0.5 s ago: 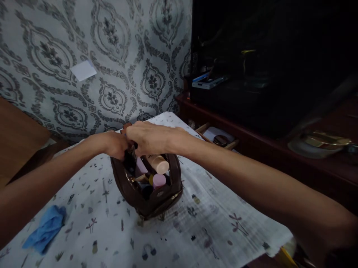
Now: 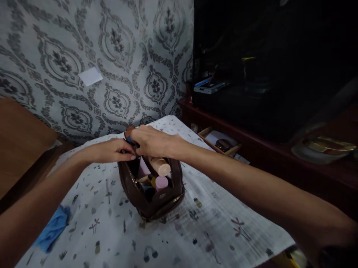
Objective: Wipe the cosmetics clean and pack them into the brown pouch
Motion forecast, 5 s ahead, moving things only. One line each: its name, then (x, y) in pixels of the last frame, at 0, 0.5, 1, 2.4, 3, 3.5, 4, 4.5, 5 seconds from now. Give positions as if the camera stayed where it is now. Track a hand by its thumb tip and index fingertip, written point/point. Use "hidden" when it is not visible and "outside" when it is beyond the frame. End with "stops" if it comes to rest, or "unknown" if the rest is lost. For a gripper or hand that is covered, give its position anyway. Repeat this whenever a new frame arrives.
beige foundation bottle with black cap: (159, 165) (156, 168) (146, 160) (147, 168) (147, 168) (147, 163) (145, 162) (147, 161) (148, 165)
left hand: (136, 159)/(133, 162) (132, 147)/(137, 147) (132, 150)/(140, 149) (118, 153)/(124, 143) (140, 167)/(139, 150) (138, 154)/(140, 145) (133, 152)/(132, 147) (138, 155)/(133, 150) (136, 150)/(145, 147)
right hand: (139, 150)/(136, 148) (142, 148)/(142, 146) (144, 162)/(138, 149) (151, 151)/(144, 143) (156, 160)/(147, 148) stops

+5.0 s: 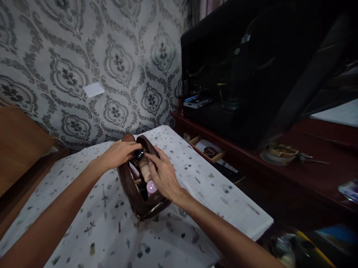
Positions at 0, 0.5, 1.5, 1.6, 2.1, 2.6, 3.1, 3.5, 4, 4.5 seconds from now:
beige foundation bottle with black cap: (144, 166) (144, 167) (140, 166) (141, 166) (140, 163) (139, 164) stops
left hand: (134, 154)/(142, 151) (121, 151)/(123, 143) (146, 177)/(142, 161) (145, 176)/(144, 164) (149, 181)/(147, 168) (151, 192)/(144, 166) (147, 190)/(151, 174) (150, 187)/(152, 172) (149, 185)/(150, 168) (148, 184)/(147, 165)
right hand: (151, 163)/(145, 153) (150, 162)/(146, 149) (148, 162)/(147, 145) (148, 162)/(148, 146) (151, 163)/(149, 149) (153, 164)/(148, 155) (153, 163)/(154, 152) (161, 167)/(153, 155) (150, 173)/(146, 159) (158, 171)/(151, 154)

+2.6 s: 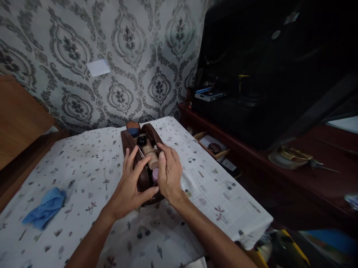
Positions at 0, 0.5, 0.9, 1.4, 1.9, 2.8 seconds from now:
left hand: (157, 181)/(152, 155) (154, 179)/(158, 163) (156, 176)/(159, 162) (155, 174)/(157, 158) (154, 173)/(156, 154) (128, 151)/(129, 138)
right hand: (162, 153)/(156, 144) (161, 153)/(162, 142) (169, 158)/(162, 145) (157, 163)/(154, 148) (166, 162)/(160, 143) (130, 160)/(142, 143)

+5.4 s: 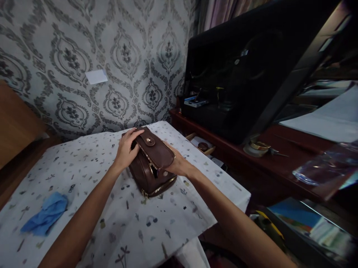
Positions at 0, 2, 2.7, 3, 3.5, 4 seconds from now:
left hand: (140, 142)/(143, 132) (133, 129)/(132, 130) (131, 126)/(127, 124) (132, 124)/(127, 122) (142, 120)/(140, 120) (141, 117)/(138, 118)

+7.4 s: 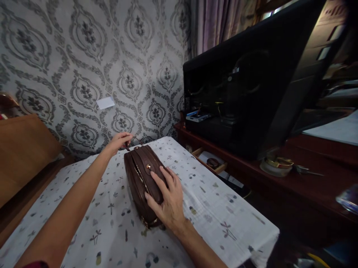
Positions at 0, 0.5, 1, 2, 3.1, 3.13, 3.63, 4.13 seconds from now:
left hand: (134, 137)/(132, 138) (139, 136)/(138, 136) (141, 134)/(140, 139) (135, 148)/(133, 149) (140, 140)/(135, 143) (141, 140)/(136, 143) (147, 141)/(142, 144) (147, 141)/(143, 145)

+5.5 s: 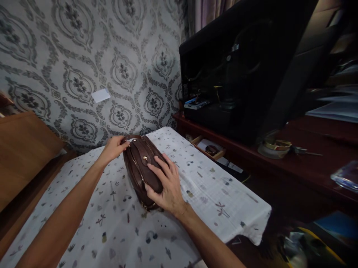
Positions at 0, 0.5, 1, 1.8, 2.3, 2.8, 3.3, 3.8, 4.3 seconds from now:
left hand: (131, 142)/(127, 145) (137, 140)/(134, 140) (147, 139)/(144, 140) (147, 136)/(144, 138) (137, 140)/(135, 138) (130, 141)/(127, 145) (130, 143)/(125, 149) (149, 140)/(146, 140) (147, 139)/(143, 140)

